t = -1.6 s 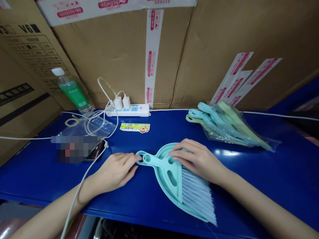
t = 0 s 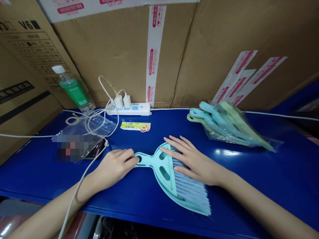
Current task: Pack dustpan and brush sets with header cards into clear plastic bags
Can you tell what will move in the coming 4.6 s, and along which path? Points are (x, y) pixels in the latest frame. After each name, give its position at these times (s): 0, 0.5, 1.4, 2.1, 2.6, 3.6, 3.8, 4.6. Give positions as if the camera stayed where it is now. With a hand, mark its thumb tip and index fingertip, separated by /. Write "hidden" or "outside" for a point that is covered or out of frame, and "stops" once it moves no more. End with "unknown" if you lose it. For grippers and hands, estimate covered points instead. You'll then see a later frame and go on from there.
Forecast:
light blue dustpan: (174, 174) (174, 174) (173, 174) (172, 174) (172, 175) (171, 174) (171, 174) (162, 170)
light blue hand brush: (174, 173) (175, 173) (174, 173) (172, 174) (172, 174) (172, 174) (171, 173) (162, 170)
left hand: (135, 160)/(136, 163) (134, 159)/(135, 162) (133, 159)/(136, 161) (134, 158)/(135, 161) (133, 158)/(138, 160) (134, 159)/(136, 162) (133, 161)/(133, 164) (125, 160)/(127, 162)
right hand: (172, 168)/(159, 150) (172, 168)/(159, 148) (170, 168)/(159, 148) (169, 169)/(158, 150) (169, 169)/(157, 150) (169, 170)/(157, 151) (169, 169)/(158, 151) (175, 156)/(169, 150)

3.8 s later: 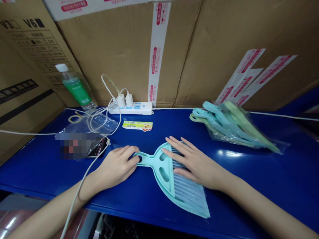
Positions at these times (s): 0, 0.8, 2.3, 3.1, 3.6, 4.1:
light blue dustpan: (173, 174) (164, 170) (164, 169) stops
light blue hand brush: (173, 173) (164, 169) (164, 169) stops
left hand: (135, 160)/(135, 163) (127, 158)/(129, 161) stops
right hand: (171, 169)/(160, 151) (177, 156)/(171, 149) (179, 150)/(176, 151) (184, 147)/(175, 151) stops

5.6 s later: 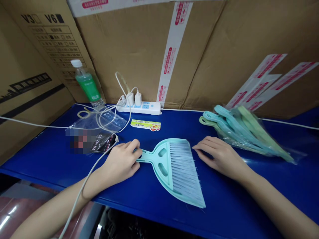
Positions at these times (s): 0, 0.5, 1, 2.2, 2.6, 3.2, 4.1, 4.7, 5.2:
yellow printed header card: (146, 124) (146, 124) (146, 124) (172, 137) (176, 149) (183, 171) stops
right hand: (196, 147)/(193, 151) (181, 136)/(180, 140) (160, 125)/(156, 126) (186, 147)/(184, 154) unknown

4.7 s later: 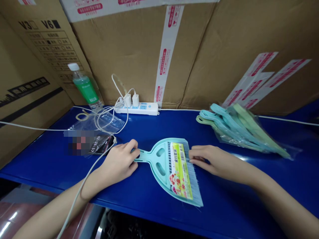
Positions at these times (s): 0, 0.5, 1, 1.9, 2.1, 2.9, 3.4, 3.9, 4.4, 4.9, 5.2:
light blue dustpan: (169, 167) (169, 167) (169, 167) (169, 166) (172, 166) (175, 164) (183, 161) stops
light blue hand brush: (169, 167) (169, 166) (169, 166) (170, 166) (172, 165) (176, 163) (184, 160) stops
yellow printed header card: (179, 170) (179, 170) (179, 170) (180, 168) (183, 168) (187, 165) (195, 162) stops
clear plastic bag: (95, 131) (95, 131) (95, 131) (95, 131) (95, 131) (95, 131) (95, 131) (95, 131) (95, 131) (115, 128) (121, 135)
left hand: (132, 157)/(134, 158) (132, 157)/(134, 158) (131, 157)/(135, 158) (131, 155)/(139, 155) (132, 154)/(141, 153) (128, 145)/(129, 140) (128, 143)/(119, 140) (123, 143)/(115, 133) (122, 143)/(118, 135) (131, 147)/(132, 146) (132, 155)/(136, 158)
right hand: (188, 159)/(198, 166) (187, 156)/(194, 163) (188, 153)/(190, 162) (191, 152)/(191, 160) (194, 153)/(195, 160) (199, 152)/(204, 159) (206, 149)/(209, 156) (205, 148)/(208, 156) stops

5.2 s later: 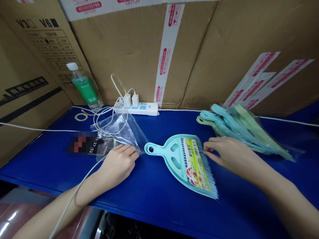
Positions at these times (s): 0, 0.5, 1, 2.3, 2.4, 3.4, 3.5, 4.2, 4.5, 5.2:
clear plastic bag: (121, 136) (130, 147) (133, 147) (133, 145) (133, 145) (133, 144) (133, 144) (137, 148) (138, 148) (131, 146)
left hand: (131, 156)/(136, 160) (132, 173)/(136, 176) (140, 167)/(145, 164) (138, 162)/(147, 157) (138, 162)/(147, 158) (137, 159)/(147, 155) (137, 159)/(146, 155) (146, 179)/(151, 170) (146, 181)/(153, 173) (133, 164)/(142, 154)
right hand: (205, 148)/(207, 155) (205, 147)/(206, 155) (208, 148)/(207, 156) (208, 149)/(214, 159) (209, 149)/(215, 159) (179, 163)/(174, 159) (178, 164)/(173, 161) (177, 166)/(172, 164) stops

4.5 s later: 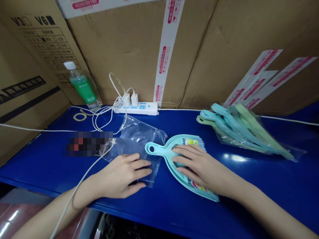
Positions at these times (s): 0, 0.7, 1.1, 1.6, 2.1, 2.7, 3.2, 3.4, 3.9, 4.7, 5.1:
light blue dustpan: (184, 163) (184, 163) (186, 168) (191, 177) (186, 180) (191, 177) (198, 177) (197, 178) (197, 173) (201, 178) (187, 180)
light blue hand brush: (185, 162) (185, 162) (187, 168) (193, 177) (188, 179) (193, 177) (200, 177) (199, 177) (199, 173) (203, 177) (189, 179)
yellow printed header card: (195, 165) (195, 165) (199, 171) (206, 182) (201, 184) (205, 182) (213, 182) (212, 183) (212, 178) (215, 182) (203, 185)
clear plastic bag: (137, 149) (129, 147) (135, 143) (136, 147) (140, 150) (142, 158) (150, 163) (151, 164) (155, 167) (159, 171) (156, 171)
left hand: (145, 183)/(152, 173) (131, 165)/(141, 155) (137, 159)/(145, 156) (140, 163)/(149, 163) (150, 175)/(155, 177) (120, 143)/(124, 137) (127, 147)/(135, 140) (128, 147)/(136, 141) (132, 151)/(140, 144) (135, 153)/(144, 143) (136, 155)/(142, 143)
right hand: (177, 166)/(172, 165) (176, 166)/(172, 165) (180, 165)/(178, 171) (183, 172)/(180, 179) (178, 173)/(175, 179) (183, 170)/(178, 175) (190, 169)/(188, 177) (189, 169)/(187, 178) (188, 167)/(187, 175) (192, 170)/(188, 176) (181, 170)/(178, 174)

